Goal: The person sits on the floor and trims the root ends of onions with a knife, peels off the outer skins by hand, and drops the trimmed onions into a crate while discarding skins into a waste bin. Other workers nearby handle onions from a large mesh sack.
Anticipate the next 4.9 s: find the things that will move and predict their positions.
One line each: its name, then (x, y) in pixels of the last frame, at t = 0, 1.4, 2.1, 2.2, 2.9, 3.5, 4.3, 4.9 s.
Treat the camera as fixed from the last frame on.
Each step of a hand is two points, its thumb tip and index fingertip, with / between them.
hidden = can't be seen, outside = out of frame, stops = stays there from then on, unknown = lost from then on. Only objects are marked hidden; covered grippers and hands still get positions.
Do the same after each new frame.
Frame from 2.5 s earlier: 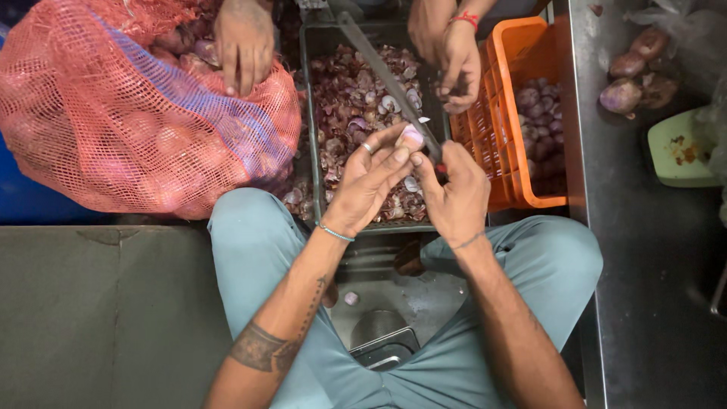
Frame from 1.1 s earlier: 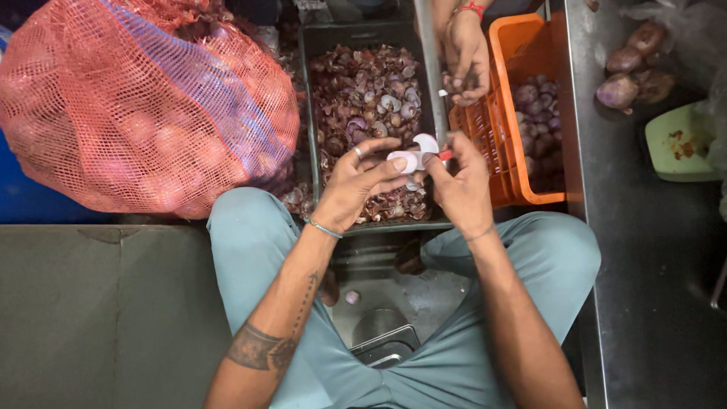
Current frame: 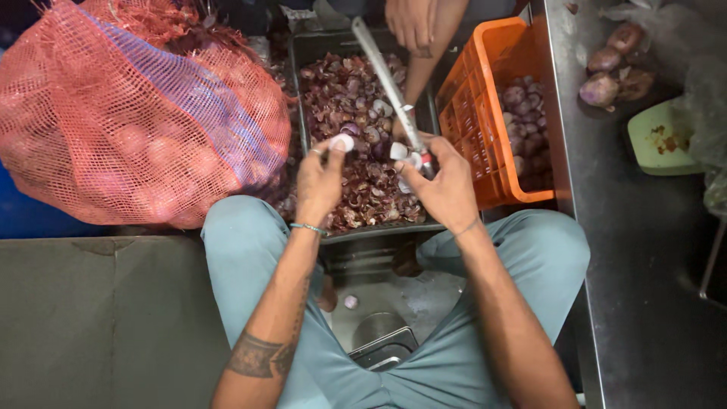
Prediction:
long knife with red handle: (398, 105) (458, 219) (454, 203) stops
left hand: (341, 145)/(338, 139) (369, 229)/(364, 227) (382, 214)/(381, 209) (360, 208)/(359, 204) (356, 204)/(355, 203) (339, 227)/(339, 229) (387, 208)/(398, 196) (361, 203)/(375, 184)
right hand: (401, 166)/(414, 141) (484, 243)/(491, 241) (476, 229)/(477, 229) (476, 232)/(477, 231) (476, 231)/(480, 235) (477, 231)/(474, 227) (476, 236)/(475, 236) (471, 232)/(472, 233)

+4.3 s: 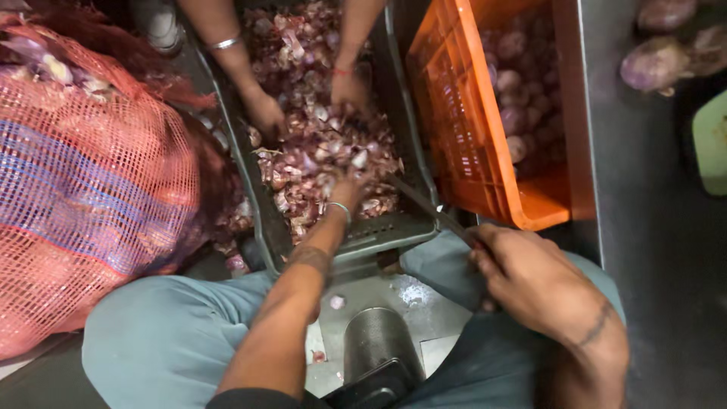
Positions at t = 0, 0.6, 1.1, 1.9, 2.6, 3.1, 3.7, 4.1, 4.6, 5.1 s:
long knife with red handle: (443, 216) (439, 216) (436, 214) (440, 216) (438, 217) (439, 218) (436, 217) (437, 213) (427, 194) (397, 171)
larger red onion: hidden hidden hidden hidden hidden hidden hidden hidden (345, 180) (324, 149)
small pale brown onion: hidden hidden hidden hidden hidden hidden hidden hidden (334, 204) (306, 173)
left hand: (368, 186)/(379, 170) (336, 190)/(349, 164) (338, 185)/(341, 190) (346, 190)/(344, 189) (386, 196)/(374, 178) (376, 210)/(375, 200) (375, 211)/(370, 197) (374, 200)/(377, 193) (343, 160)/(361, 175) (320, 118)/(343, 147)
right hand: (468, 256)/(468, 250) (462, 252)/(464, 247) (462, 249)/(464, 248) (463, 252)/(467, 251) (470, 257)/(469, 256) (461, 253)/(467, 259) (460, 253)/(465, 255) (462, 248)/(464, 247) (454, 214)/(452, 222) (426, 188)/(423, 194)

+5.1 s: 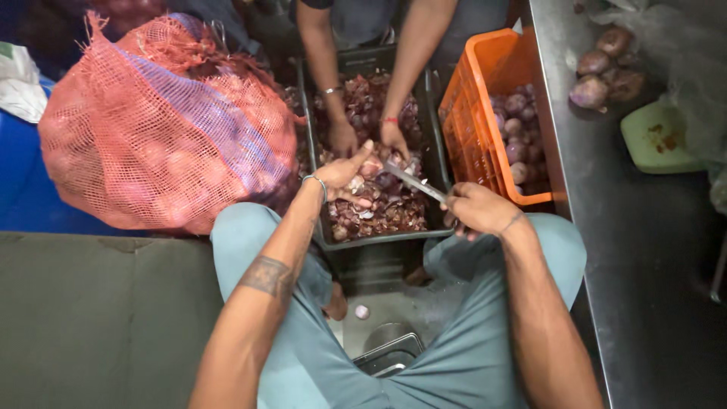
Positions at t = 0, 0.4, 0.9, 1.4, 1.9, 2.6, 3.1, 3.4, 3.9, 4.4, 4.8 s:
long knife with red handle: (426, 189) (404, 137) (402, 122) (385, 122) (394, 116) (411, 123) (413, 112) (406, 124) (411, 121) (396, 122) (390, 127)
larger red onion: (370, 167) (368, 151) (393, 151) (394, 171) (393, 170) (394, 168) (396, 160) (395, 169) (396, 159) (401, 169) (400, 174)
small pale brown onion: (354, 184) (366, 178) (380, 183) (367, 181) (366, 180) (367, 180) (369, 176) (366, 179) (365, 177) (371, 183) (370, 186)
left hand: (372, 141)/(385, 169) (346, 127)/(383, 149) (384, 145)/(402, 152) (398, 183)/(396, 158) (398, 183)/(398, 153) (404, 187)/(390, 153) (399, 182)/(396, 140) (400, 191)/(393, 147) (398, 184)/(391, 140) (394, 189)/(404, 150) (393, 193)/(403, 156)
right hand: (448, 203)/(446, 210) (415, 184)/(426, 182) (398, 174)/(407, 166) (405, 180)/(402, 159) (409, 178)/(409, 161) (413, 172)/(413, 158) (415, 169)/(418, 153) (416, 173)/(413, 159) (425, 167)/(417, 162) (408, 188)/(410, 178) (406, 187)/(403, 178)

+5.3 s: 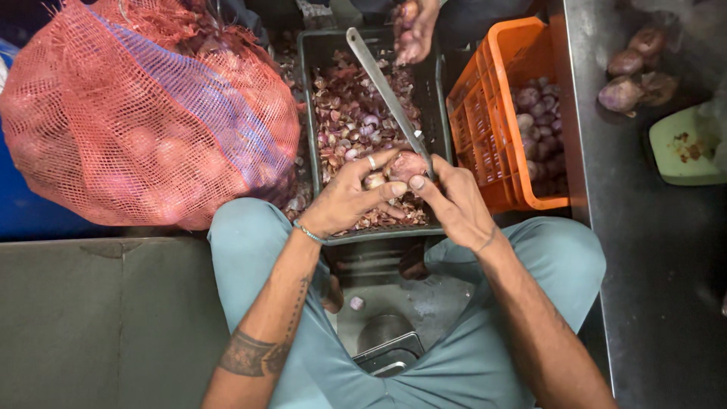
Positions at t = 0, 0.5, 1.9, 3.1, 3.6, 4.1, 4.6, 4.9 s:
long knife with red handle: (399, 111) (393, 116) (417, 97) (395, 115) (425, 102) (394, 117) (390, 118) (388, 115)
larger red onion: (406, 168) (410, 164) (395, 151) (403, 170) (387, 147) (399, 160) stops
left hand: (400, 186)/(412, 153) (403, 181)/(409, 145) (397, 169)/(386, 133) (408, 189)/(401, 146) (388, 162)/(390, 131) (391, 179)/(398, 134) (391, 181)/(397, 140) (392, 180)/(402, 139)
right hand: (414, 179)/(410, 167) (417, 174)/(414, 195) (427, 154)/(427, 160) (405, 178)/(411, 165) (429, 156)/(434, 153) (403, 188)/(438, 183) stops

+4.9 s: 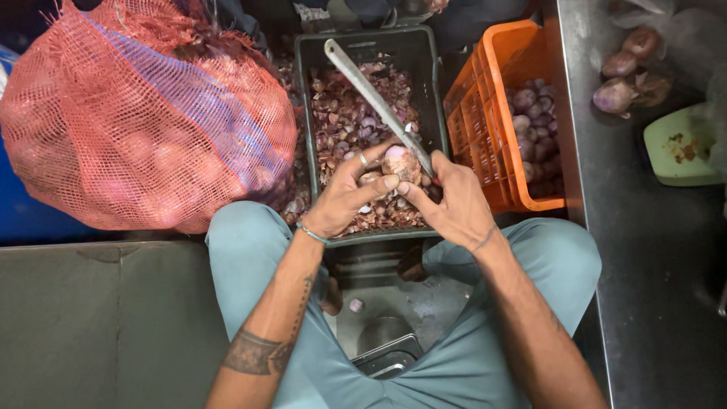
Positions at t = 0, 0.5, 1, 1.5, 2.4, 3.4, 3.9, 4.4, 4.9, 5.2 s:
long knife with red handle: (389, 118) (389, 119) (382, 120) (382, 113) (436, 177) (407, 121) (408, 106) (376, 155) (371, 137) (401, 111)
larger red onion: (401, 164) (405, 162) (401, 156) (407, 166) (415, 159) (394, 145) (403, 163) (418, 197) (421, 221) (396, 176)
small pale brown onion: (370, 180) (374, 177) (373, 172) (386, 185) (374, 173) (360, 163) (374, 191) stops
left hand: (393, 183)/(402, 142) (396, 177)/(400, 141) (400, 172)/(395, 139) (386, 153)/(397, 152) (402, 174)/(409, 133) (390, 157)/(390, 132) (391, 167)/(401, 153) (402, 198)/(417, 190) (419, 230)/(422, 212) (393, 179)/(395, 168)
right hand: (400, 188)/(434, 186) (405, 181)/(431, 185) (410, 169)/(412, 174) (419, 158)/(420, 178) (444, 152)/(446, 190) (458, 144)/(457, 170) (425, 179)/(428, 151) (430, 203)/(422, 173) (417, 177)/(421, 161) (423, 164)/(434, 151)

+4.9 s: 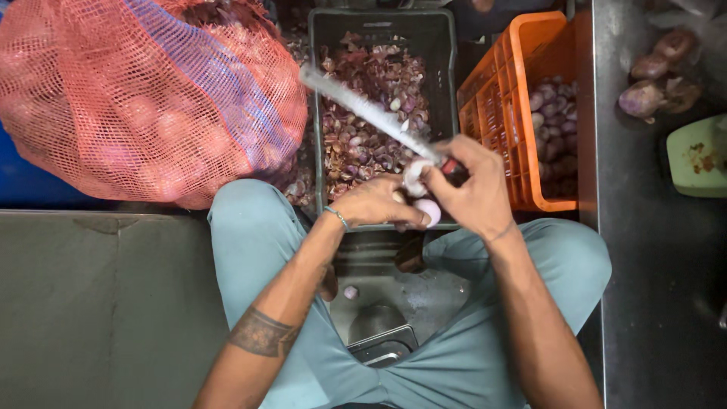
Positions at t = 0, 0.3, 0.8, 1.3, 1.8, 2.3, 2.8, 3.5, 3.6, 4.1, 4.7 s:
long knife with red handle: (384, 123) (416, 98) (415, 106) (426, 91) (413, 99) (420, 91) (404, 105) (404, 128) (405, 158) (385, 145) (425, 100)
larger red onion: (425, 212) (403, 165) (406, 149) (410, 145) (417, 150) (417, 141) (417, 144) (373, 122) (425, 125) hidden hidden
small pale brown onion: (379, 183) (378, 184) (378, 175) (379, 177) (388, 182) (391, 176) (393, 178) (382, 149) (380, 144) (491, 123) (409, 138)
left hand: (422, 222)/(426, 203) (401, 168)/(402, 157) (396, 153)/(400, 146) (391, 148)/(409, 130) (400, 158)/(417, 132) (405, 156)/(410, 124) (409, 153)/(412, 128) (372, 132)/(368, 108) (416, 138)/(412, 109) (510, 92)/(514, 112) (401, 146)/(415, 116)
right hand: (428, 167)/(433, 152) (434, 155)/(446, 143) (434, 159)/(448, 156) (438, 160)/(449, 157) (427, 161)/(445, 169) (448, 150)/(450, 176) (436, 151)/(448, 171) (438, 142)/(436, 176) (420, 156)/(426, 176) (410, 177)/(418, 172) (428, 176)/(451, 182)

